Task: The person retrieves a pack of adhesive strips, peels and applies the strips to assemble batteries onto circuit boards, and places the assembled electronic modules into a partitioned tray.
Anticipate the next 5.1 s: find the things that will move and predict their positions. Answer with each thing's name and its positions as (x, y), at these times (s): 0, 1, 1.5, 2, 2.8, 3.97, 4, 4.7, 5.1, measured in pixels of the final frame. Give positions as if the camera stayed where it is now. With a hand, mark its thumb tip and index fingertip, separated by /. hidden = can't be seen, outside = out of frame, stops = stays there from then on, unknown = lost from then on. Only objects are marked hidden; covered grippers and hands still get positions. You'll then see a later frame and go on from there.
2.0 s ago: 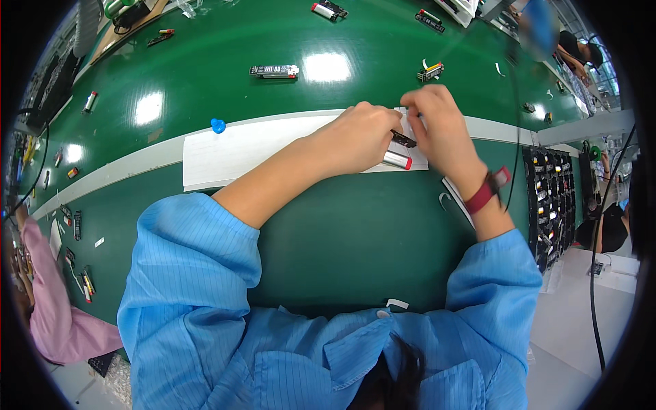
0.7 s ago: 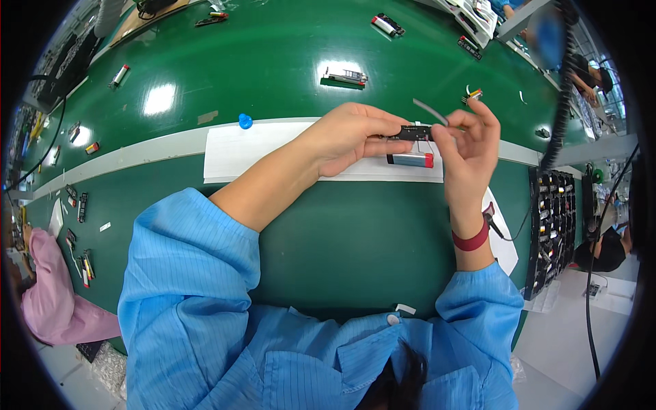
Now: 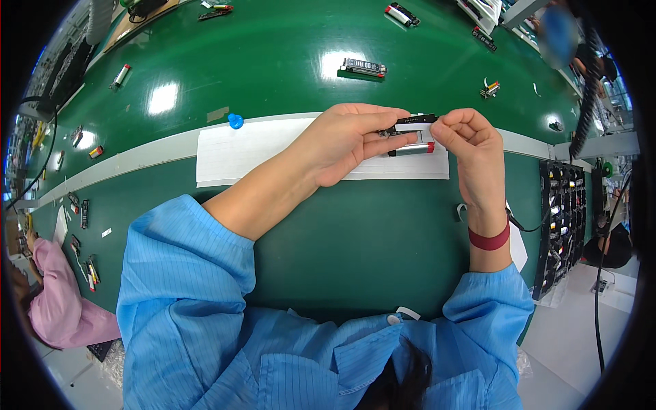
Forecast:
battery and circuit board module: (412, 134) (420, 135) (422, 137) (412, 161) (415, 146) (418, 142) (417, 140) (404, 142) (403, 143)
thin white adhesive strip: (414, 127) (418, 129) (418, 129) (415, 154) (418, 141) hidden hidden hidden hidden
left hand: (394, 111)/(407, 119) (400, 124)/(413, 124) (406, 128)/(416, 126) (411, 132)/(427, 148) (414, 136)/(428, 142) (407, 143)/(417, 133) (407, 143)/(417, 133) (402, 150)/(409, 133) (401, 150)/(408, 136)
right hand: (435, 126)/(443, 119) (434, 128)/(443, 124) (441, 120)/(449, 117) (440, 147)/(444, 133) (439, 138)/(451, 119) (427, 138)/(438, 113) (425, 137)/(437, 112) (411, 133)/(428, 111) (412, 132)/(426, 110)

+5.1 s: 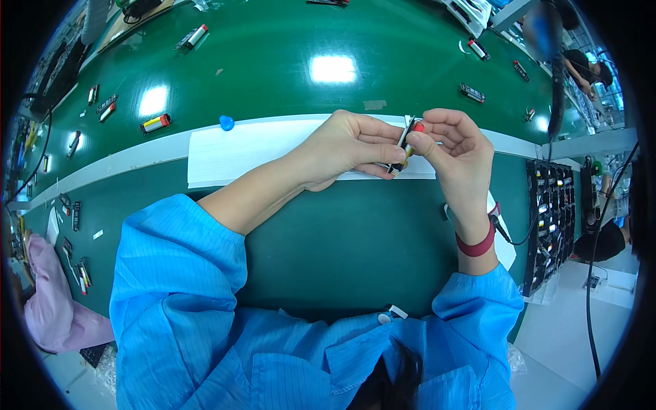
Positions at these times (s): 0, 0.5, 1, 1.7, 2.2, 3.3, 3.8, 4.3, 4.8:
battery and circuit board module: (407, 145) (406, 143) (403, 93) (454, 93) stops
battery and circuit board module: (193, 38) (193, 38) (193, 38) (229, 27) (376, 160) (291, 173) (275, 173) (256, 175) (260, 215)
thin white adhesive strip: hidden hidden hidden (411, 131) hidden (365, 130) (365, 132) (357, 131) hidden
left hand: (402, 152)/(407, 139) (411, 171)/(419, 150) (390, 108)/(387, 95) (229, 29)/(223, 26) (375, 131)/(383, 126) (346, 116)/(366, 127) (346, 128)/(364, 130) (341, 131)/(357, 125) (350, 120)/(345, 142)
right hand: (413, 135)/(425, 116) (423, 124)/(432, 115) (438, 109)/(442, 98) (416, 131)/(413, 125) (412, 122)/(404, 106) (391, 125)/(403, 118) (383, 126)/(398, 122) (379, 118)/(395, 111) (356, 152)/(360, 139)

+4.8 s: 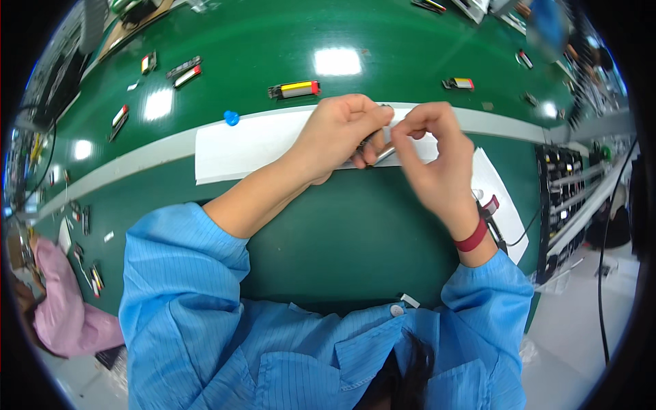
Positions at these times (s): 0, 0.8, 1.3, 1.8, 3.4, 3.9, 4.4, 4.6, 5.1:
battery and circuit board module: (375, 146) (369, 161) (356, 149) (353, 225) hidden hidden hidden hidden (358, 202)
stack of white adhesive strip sheets: hidden (549, 134) (549, 134) (538, 139) (535, 200) (534, 354) (398, 246) (437, 250) outside
thin white adhesive strip: hidden hidden (358, 144) (348, 207) hidden hidden hidden hidden hidden
left hand: (384, 109)/(379, 130) (353, 141)/(357, 150) (350, 144)/(371, 143) (348, 210)/(363, 187) (541, 182)/(534, 174) unknown
right hand: (392, 136)/(394, 124) (364, 130)/(361, 126) (371, 141)/(369, 119) (572, 215)/(577, 212) (547, 180)/(545, 172) (550, 342)/(558, 329) (481, 377)/(490, 368) (508, 363)/(513, 355) (505, 391)/(505, 367)

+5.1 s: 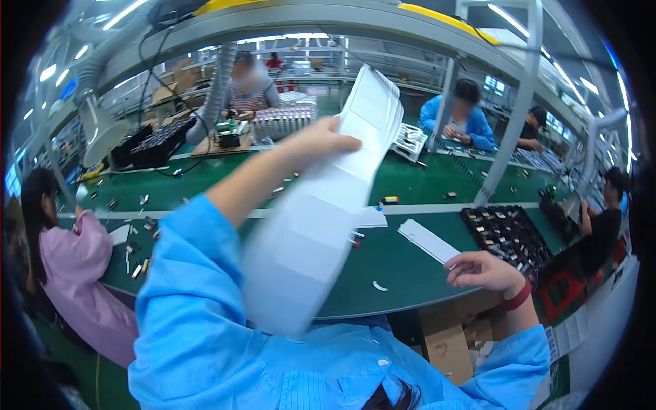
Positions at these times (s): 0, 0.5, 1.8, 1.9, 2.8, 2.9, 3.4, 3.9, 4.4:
stack of white adhesive strip sheets: (326, 200) (91, 234) (269, 303) (247, 304) (230, 312) (227, 308) (223, 302) (223, 285) (207, 302)
bunch of yellow-sided battery modules: (140, 268) (140, 268) (140, 268) (140, 268) (140, 268) (140, 268) (140, 268) (140, 268) (156, 244)
left hand: (360, 148)/(358, 134) (71, 169)/(75, 147) (204, 281)/(219, 270) (216, 288)/(226, 279) (197, 279)/(200, 263) (203, 298)/(207, 267) (160, 305)/(164, 270) (161, 287)/(163, 258) (157, 253)/(152, 234)
right hand: (458, 281)/(447, 271) (403, 258)/(396, 252) (369, 251)/(366, 252) (371, 252)/(368, 253) (318, 284)/(312, 253) (294, 300)/(278, 265) (277, 300)/(262, 276) (272, 284)/(262, 265) (198, 237)/(191, 233)

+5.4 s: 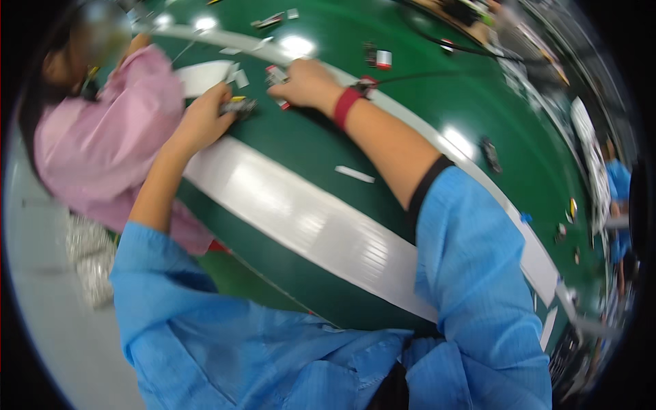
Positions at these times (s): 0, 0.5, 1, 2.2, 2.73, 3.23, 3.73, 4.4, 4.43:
bunch of yellow-sided battery modules: (239, 107) (224, 113) (569, 355) (564, 361) (567, 360) hidden hidden hidden hidden
bunch of red-tipped battery modules: (278, 86) (425, 214) (544, 389) (554, 394) (557, 371) hidden hidden hidden hidden
battery and circuit board module: (574, 278) (574, 278) (574, 278) hidden hidden hidden (588, 236) (569, 353) (570, 359)
left hand: (227, 116)/(225, 101) (196, 108)/(214, 98) (553, 329)/(560, 325) (570, 366)/(568, 357) (570, 359)/(571, 354) (577, 291)/(585, 290) (582, 246)/(584, 237) (567, 351)/(570, 348) (566, 357)/(569, 355)
right hand: (269, 95)/(293, 87) (421, 252)/(423, 243) (546, 382)/(540, 380) (557, 386)/(548, 390) (557, 370)/(559, 367) (557, 377)/(562, 372) (566, 369)/(568, 367) (552, 381)/(556, 379) (553, 380)/(556, 378)

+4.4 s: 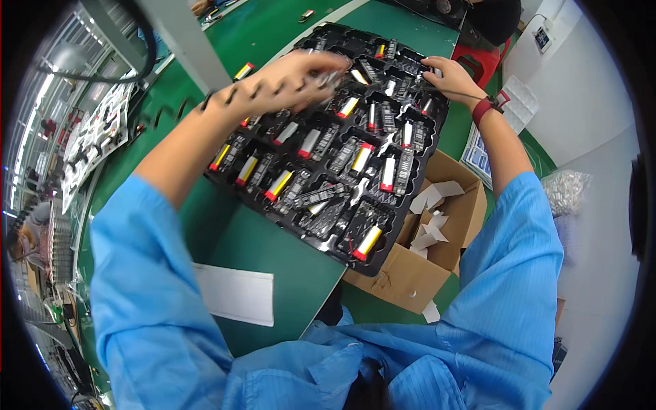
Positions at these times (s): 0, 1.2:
battery and circuit board module: (328, 80) (340, 55)
left hand: (327, 94)/(339, 71) (363, 79)/(356, 78)
right hand: (431, 71)/(429, 60) (364, 68)/(347, 54)

